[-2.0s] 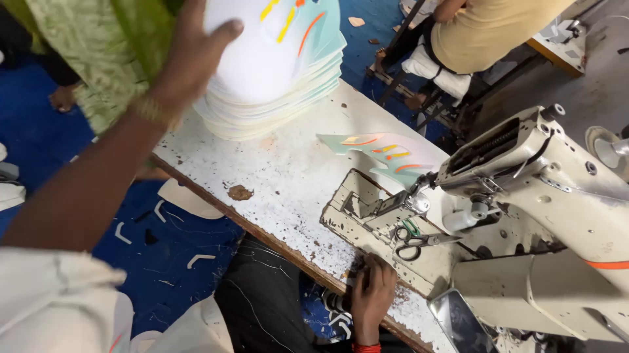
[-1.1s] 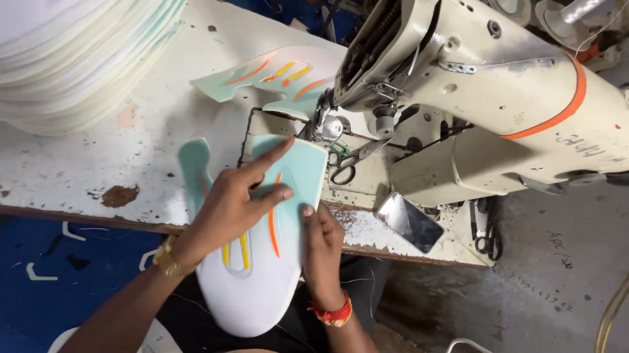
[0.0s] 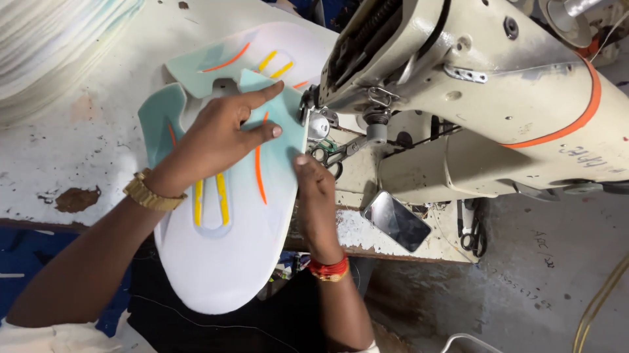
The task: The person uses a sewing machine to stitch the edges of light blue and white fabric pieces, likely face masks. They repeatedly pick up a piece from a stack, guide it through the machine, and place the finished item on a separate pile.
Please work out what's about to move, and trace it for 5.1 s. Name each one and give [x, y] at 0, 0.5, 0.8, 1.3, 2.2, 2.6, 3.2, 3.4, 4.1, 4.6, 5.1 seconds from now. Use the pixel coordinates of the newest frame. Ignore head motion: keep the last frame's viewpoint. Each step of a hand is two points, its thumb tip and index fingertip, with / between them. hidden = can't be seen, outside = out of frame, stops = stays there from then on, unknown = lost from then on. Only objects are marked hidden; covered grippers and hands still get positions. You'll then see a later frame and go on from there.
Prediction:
light blue and white fabric piece: [265, 61] [265, 61] [269, 60] [308, 8] hidden hidden hidden hidden hidden hidden hidden
light blue and white fabric piece: [221, 191] [223, 185] [221, 186] [228, 185] [219, 122] [223, 79] [172, 116] [177, 138] [214, 136] [232, 63] [239, 53]
left hand: [280, 134]/[281, 83] [283, 128]/[286, 80] [284, 129]/[285, 80] [262, 150]/[270, 94] [246, 97]/[260, 57] [230, 52]/[211, 39] [148, 89]/[140, 56] [149, 129]/[144, 94] [240, 201]/[220, 133] [262, 128]/[240, 62] [275, 90]/[257, 21]
right hand: [302, 160]/[296, 184] [322, 117]/[319, 104] [314, 111]/[309, 90] [346, 110]/[332, 119] [267, 204]/[260, 198] [272, 158]/[267, 172] [274, 148]/[263, 150] [281, 146]/[271, 147] [280, 175]/[269, 179] [380, 172]/[388, 163] [478, 216]/[501, 197]

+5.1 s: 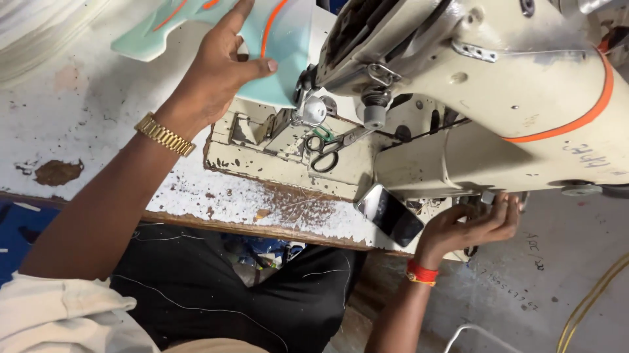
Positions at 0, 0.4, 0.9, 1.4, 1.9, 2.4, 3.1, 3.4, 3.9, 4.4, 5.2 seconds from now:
light blue and white fabric piece: [236, 24] [237, 51] [258, 40] [258, 40] [258, 40] [258, 40] [258, 40] [258, 40] [258, 40] [258, 40] [287, 21]
light blue and white fabric piece: hidden hidden outside outside [175, 202] [225, 213] [213, 184] [212, 163] [220, 158] [226, 149] [235, 156]
left hand: [274, 66]/outside [270, 80]/[256, 33] outside outside [202, 256]/[149, 208] [268, 166]/[265, 103] [272, 146]/[284, 88] [274, 117]/[290, 67] [282, 112]/[293, 65] [288, 103]/[299, 53] [290, 113]/[303, 51]
right hand: [477, 210]/[503, 191] [383, 184]/[401, 165] [285, 201]/[289, 181] [234, 201]/[238, 180] [242, 203]/[240, 198] [284, 189]/[267, 192] [285, 156]/[267, 150] [311, 148]/[282, 159] [334, 106]/[335, 89] [317, 84]/[320, 48] [347, 91]/[348, 77]

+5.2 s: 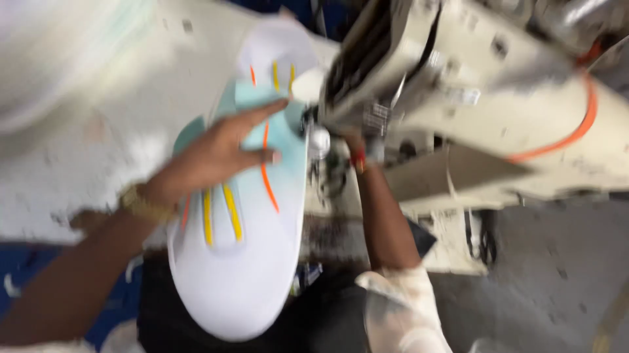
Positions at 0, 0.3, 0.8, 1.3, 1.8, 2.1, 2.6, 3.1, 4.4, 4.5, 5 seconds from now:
light blue and white fabric piece: [277, 67] [229, 39] stops
light blue and white fabric piece: [231, 204] [232, 200] [208, 193] [215, 119] [201, 99] [176, 120] [186, 182] [218, 142] [253, 69] [248, 79] [250, 105]
left hand: [280, 159]/[289, 101] [282, 166]/[286, 109] [232, 174]/[252, 113] [233, 93]/[246, 47] [202, 66]/[189, 58] [157, 89]/[146, 59] [171, 207]/[163, 162] [243, 224]/[213, 151] [275, 112]/[255, 55] [279, 114]/[260, 65] [200, 158]/[192, 133]
right hand: [342, 120]/[342, 108] [370, 129]/[355, 126] [256, 274]/[244, 278] [261, 205]/[252, 221] [271, 170]/[260, 184] [269, 167]/[262, 182] [284, 168]/[273, 170] [280, 184]/[268, 194] [508, 230]/[536, 209] [516, 226]/[544, 207] [285, 243]/[288, 228]

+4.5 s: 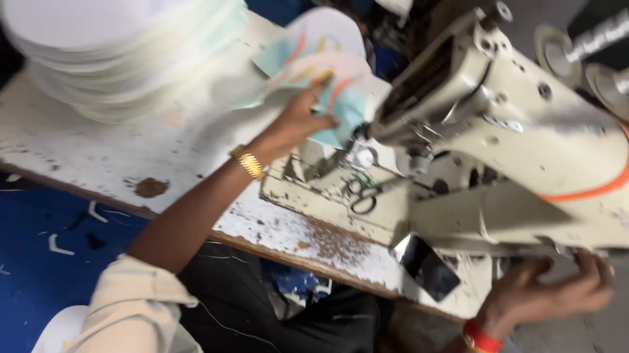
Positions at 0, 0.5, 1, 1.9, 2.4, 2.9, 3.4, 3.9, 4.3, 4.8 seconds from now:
light blue and white fabric piece: [313, 88] [312, 110] stops
left hand: [338, 120]/[331, 77] [263, 143]/[260, 121] [256, 185]/[252, 158] [269, 176]/[246, 136] [286, 156]/[282, 128] [138, 53]/outside [156, 63]/[122, 2] [161, 60]/[132, 2] [160, 54]/[124, 13] [138, 49]/[132, 18]
right hand: [546, 266]/[577, 251] [314, 237]/[320, 224] [323, 228]/[325, 221] [321, 232]/[324, 225] [317, 242]/[320, 230] [320, 242]/[322, 232] [321, 241]/[323, 231] stops

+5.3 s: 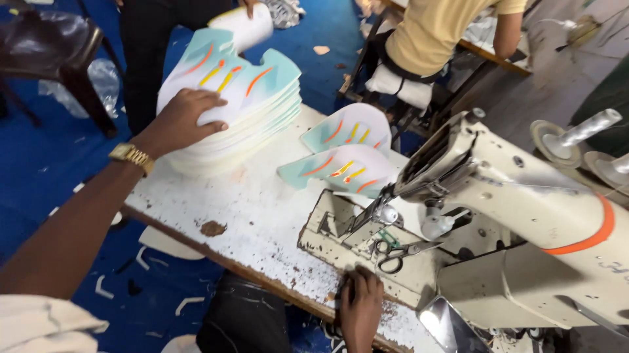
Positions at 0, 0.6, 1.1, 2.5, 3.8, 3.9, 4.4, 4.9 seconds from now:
light blue and white fabric piece: [346, 172] [346, 172] [346, 172] [346, 172] [346, 172] [350, 148] [371, 100] hidden
light blue and white fabric piece: [220, 78] [218, 79] [220, 185] [301, 244] [315, 212] [313, 215] [324, 209] [302, 219]
left hand: [224, 128]/[223, 107] [199, 99]/[207, 93] [222, 266]/[234, 247] [350, 212]/[361, 185] [364, 184]/[373, 166] [365, 186]/[373, 167] [368, 184]/[374, 151] [337, 198]/[355, 162]
right hand: [348, 285]/[351, 274] [350, 282]/[354, 270] [302, 264]/[305, 251] [354, 231]/[340, 229] [378, 205]/[379, 199] [371, 211]/[375, 198] [388, 145]/[407, 126] [325, 284]/[317, 283]

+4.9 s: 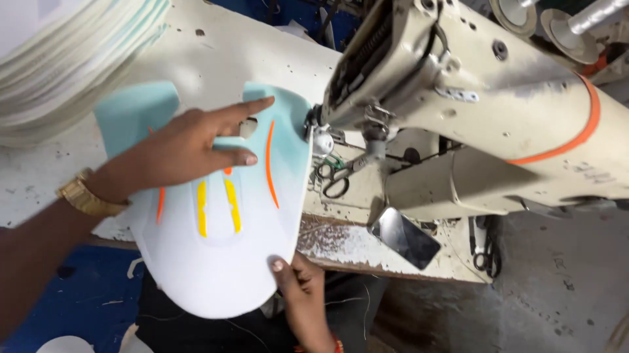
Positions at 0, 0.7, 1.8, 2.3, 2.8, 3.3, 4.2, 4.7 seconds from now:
light blue and white fabric piece: [220, 198] [228, 118] [183, 158] [206, 168] [226, 122] [243, 73] [236, 96] [248, 99]
left hand: [257, 161]/[272, 99] [261, 81]/[267, 30] [165, 148]/[157, 113] [192, 187]/[182, 146] [250, 181]/[235, 120] [267, 115]/[251, 62] [252, 116]/[249, 90] outside
right hand: [275, 258]/[266, 257] [277, 195]/[265, 195] [290, 163]/[280, 164] [285, 162]/[275, 167] [294, 183]/[287, 190] [518, 231]/[546, 210] [312, 225]/[320, 201] [295, 229]/[297, 212]

